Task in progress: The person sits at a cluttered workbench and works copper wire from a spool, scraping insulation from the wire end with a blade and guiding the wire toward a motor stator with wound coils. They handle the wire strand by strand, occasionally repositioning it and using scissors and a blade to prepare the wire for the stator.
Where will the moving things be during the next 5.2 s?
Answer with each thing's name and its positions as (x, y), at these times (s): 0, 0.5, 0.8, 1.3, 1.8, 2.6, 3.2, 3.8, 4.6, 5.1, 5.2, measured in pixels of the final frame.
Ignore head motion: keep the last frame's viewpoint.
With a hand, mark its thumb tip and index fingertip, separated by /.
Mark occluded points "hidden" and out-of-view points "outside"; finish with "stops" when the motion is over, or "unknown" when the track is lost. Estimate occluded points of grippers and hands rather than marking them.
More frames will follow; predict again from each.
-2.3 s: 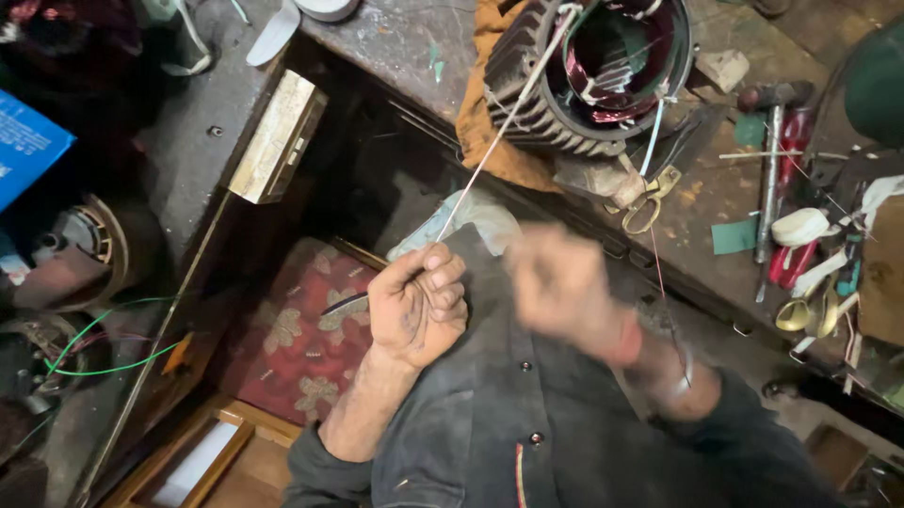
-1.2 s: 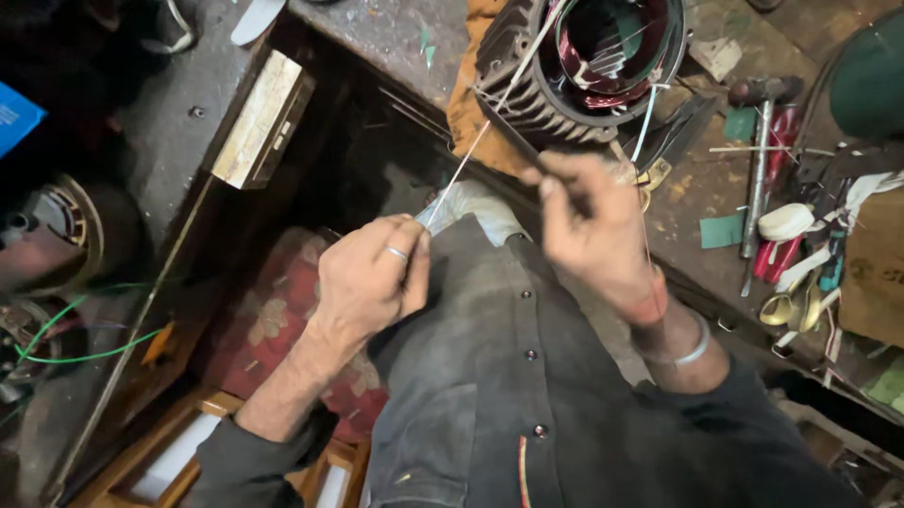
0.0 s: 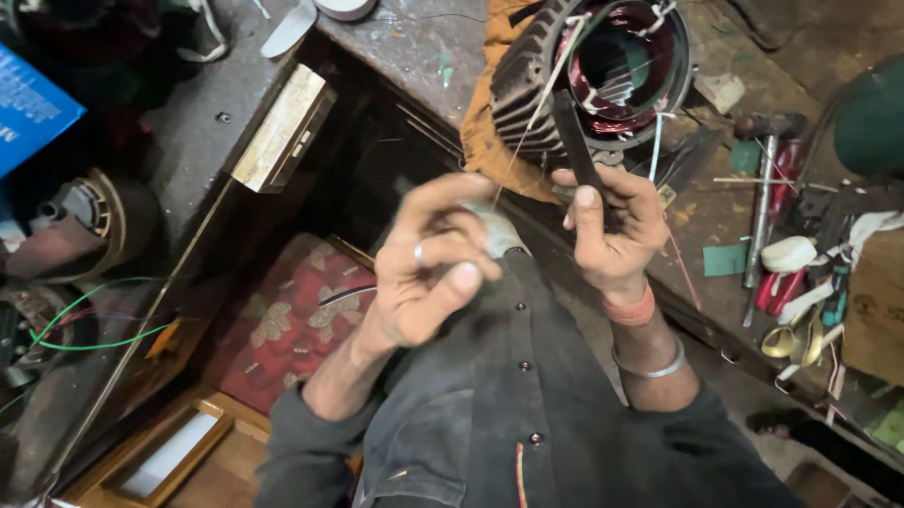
flat dark scraping blade: (576, 148) (568, 160) (557, 169) (597, 167) (574, 166) (586, 152) (544, 190) (472, 247) (477, 249) (611, 157) (588, 173)
copper lead wire with white sleeve: (517, 148) (447, 95) (499, 148) (526, 165) (473, 124) (503, 150) (496, 166) (496, 153) stops
left hand: (467, 271)/(483, 266) (381, 159)/(356, 115) (442, 242)/(428, 249) (485, 278)/(467, 290) (420, 192)/(433, 166) (454, 225)/(444, 243) (437, 240)/(445, 264) (425, 235)/(433, 251) (432, 235)/(441, 258) stops
right hand: (589, 197)/(600, 181) (580, 195)/(590, 178) (571, 208)/(578, 190) (607, 204)/(621, 184) (589, 195)/(598, 178) (599, 189)/(612, 171) (547, 218)/(539, 205) (521, 240)/(506, 235) (525, 239)/(515, 236) (611, 195)/(624, 176) (604, 195)/(618, 178)

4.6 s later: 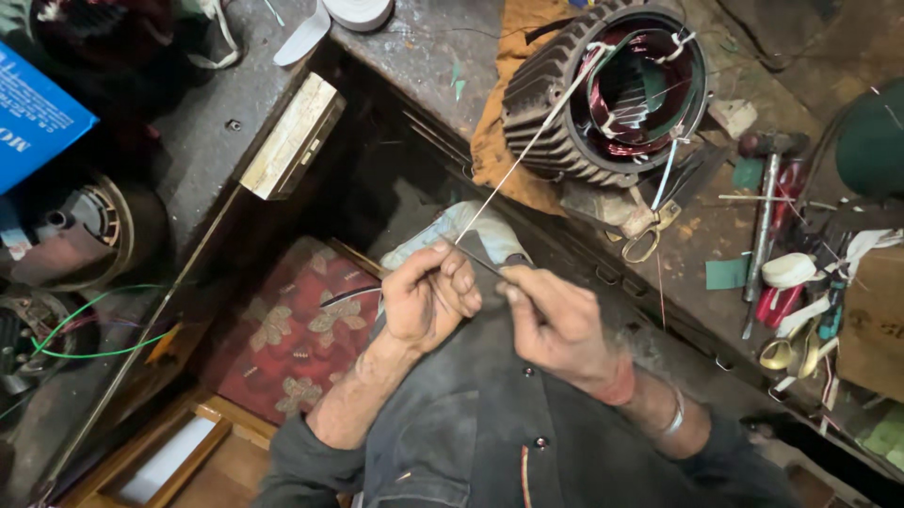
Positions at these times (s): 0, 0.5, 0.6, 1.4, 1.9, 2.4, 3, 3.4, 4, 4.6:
flat dark scraping blade: (487, 267) (621, 179) (596, 192) (570, 188) (572, 202) (520, 257) (486, 269) (539, 180) (534, 189) (484, 269)
copper lead wire with white sleeve: (508, 172) (510, 174) (511, 173) (514, 169) (531, 172) (520, 172) (509, 180) (507, 184) (502, 182) (513, 177)
left hand: (439, 249)/(449, 272) (440, 248)/(449, 275) (441, 245)/(451, 273) (461, 250)/(454, 219) (505, 290)/(506, 265) (457, 257)/(464, 278) (432, 252)/(443, 277) (429, 254)/(438, 280) (427, 250)/(434, 273) (443, 261)/(452, 272)
right hand: (535, 258)/(525, 256) (619, 215)/(633, 197) (612, 214)/(626, 199) (586, 208)/(591, 192) (586, 232)/(588, 215) (542, 271)/(544, 256) (535, 264)/(531, 253) (553, 234)/(548, 223) (542, 247)/(535, 244) (543, 268)/(535, 264)

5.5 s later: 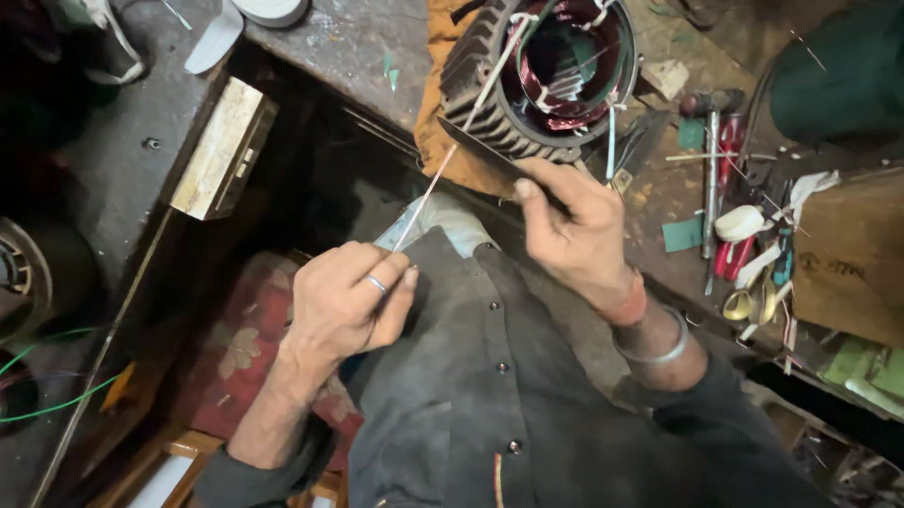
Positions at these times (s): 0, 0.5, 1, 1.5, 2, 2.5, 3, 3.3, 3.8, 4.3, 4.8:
flat dark scraping blade: (487, 155) (485, 200) (509, 143) (492, 144) (501, 138) (442, 253) (433, 259) (465, 212) (522, 128) (535, 125) hidden
copper lead wire with white sleeve: (444, 164) (451, 153) (459, 155) (412, 154) (409, 146) (455, 167) (445, 162) (445, 156) (485, 109) (430, 129) (459, 160)
left hand: (409, 270)/(404, 267) (379, 269)/(403, 272) (409, 268)/(433, 247) (350, 237)/(376, 213) (344, 178)/(313, 153) (402, 248)/(411, 271) (388, 252)/(397, 275) (378, 251)/(388, 275) (490, 240)/(494, 211) (377, 216)/(369, 214) (412, 269)/(428, 285)
right hand: (509, 222)/(501, 223) (522, 225)/(517, 207) (539, 173)/(540, 153) (525, 172)/(525, 153) (531, 169)/(532, 152) (488, 247)/(483, 239) (490, 244)/(484, 241) (498, 224)/(493, 209) (543, 156)/(546, 137) (556, 159)/(559, 139) (505, 237)/(494, 235)

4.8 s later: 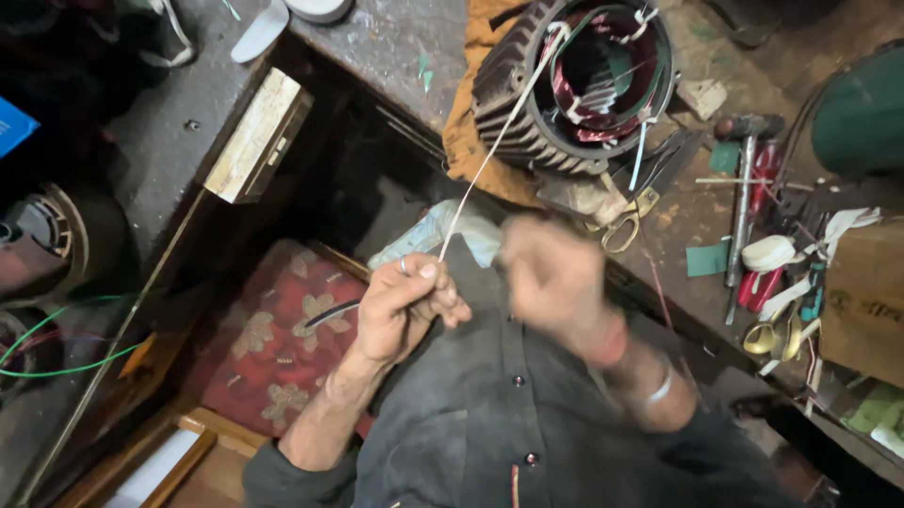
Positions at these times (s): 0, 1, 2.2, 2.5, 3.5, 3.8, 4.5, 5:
flat dark scraping blade: hidden hidden hidden (566, 160) (512, 185) (523, 174) (551, 148) (557, 148)
left hand: (426, 268)/(440, 286) (401, 263)/(416, 280) (411, 259)/(421, 281) (433, 252)/(427, 264) (426, 261)/(443, 277) (410, 260)/(425, 275) (457, 286)/(441, 266) (505, 288)/(506, 262)
right hand: (521, 245)/(511, 242) (537, 238)/(528, 232) (537, 243)/(528, 236) (587, 197)/(592, 182) (527, 234)/(520, 223) (513, 234)/(509, 218) (580, 190)/(585, 172) (580, 174)/(588, 155)

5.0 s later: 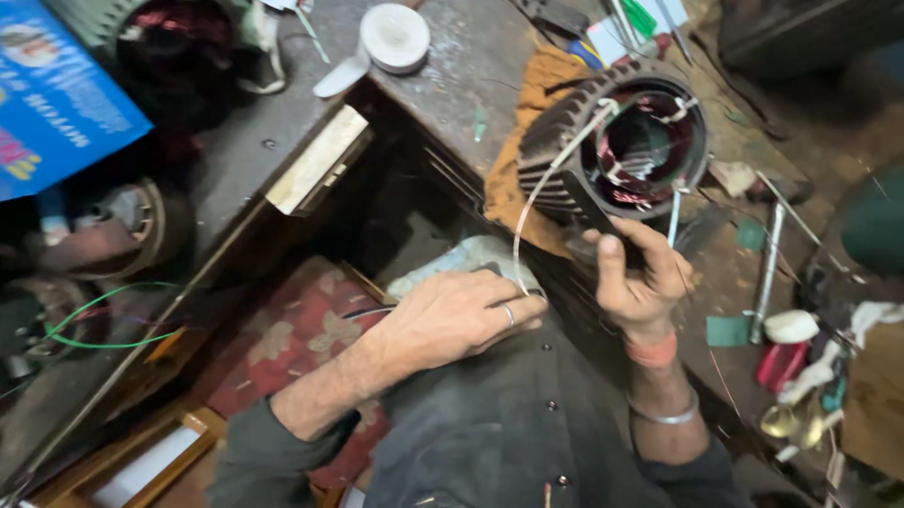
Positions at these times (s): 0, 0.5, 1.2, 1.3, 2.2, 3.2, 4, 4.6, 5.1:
flat dark scraping blade: (590, 209) (576, 216) hidden hidden (496, 302) (601, 208) (494, 301) hidden hidden
copper lead wire with white sleeve: (527, 206) (536, 206) (524, 219) (516, 221) (516, 221) (514, 202) (519, 222) (517, 224) (499, 225)
left hand: (528, 332)/(532, 307) (496, 304)/(492, 302) (447, 294)/(455, 313) (449, 293)/(457, 312) (480, 308)/(468, 306) (452, 313)/(496, 280) (451, 289)/(462, 308) (459, 298)/(459, 290) (427, 285)/(440, 299)
right hand: (610, 235)/(619, 219) (600, 239)/(605, 222) (560, 296)/(555, 284) (551, 299)/(546, 296) (547, 301)/(542, 294) (614, 247)/(622, 232) (535, 302)/(532, 289) (562, 291)/(552, 280) (550, 288)/(544, 274)

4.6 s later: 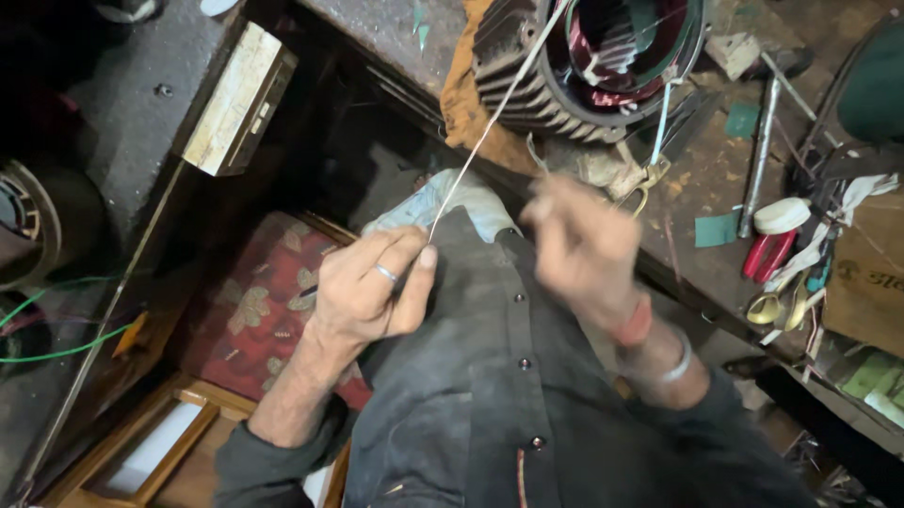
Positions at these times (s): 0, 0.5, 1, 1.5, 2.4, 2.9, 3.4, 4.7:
flat dark scraping blade: hidden hidden hidden (570, 121) (473, 252) (436, 317) (551, 245) (672, 205)
copper lead wire with white sleeve: (477, 147) (467, 154) (516, 137) (614, 84) (493, 160) (540, 75) stops
left hand: (425, 244)/(423, 236) (389, 232)/(406, 246) (395, 251)/(415, 270) (502, 243)/(528, 187) (422, 259)/(435, 274) (329, 252)/(346, 279) (557, 176)/(558, 130) (293, 187)/(255, 166)
right hand: (541, 217)/(528, 207) (527, 216)/(518, 201) (530, 238)/(523, 222) (593, 165)/(602, 145) (539, 238)/(526, 240) (505, 291)/(489, 284) (563, 263)/(571, 257) (665, 224)/(668, 212)

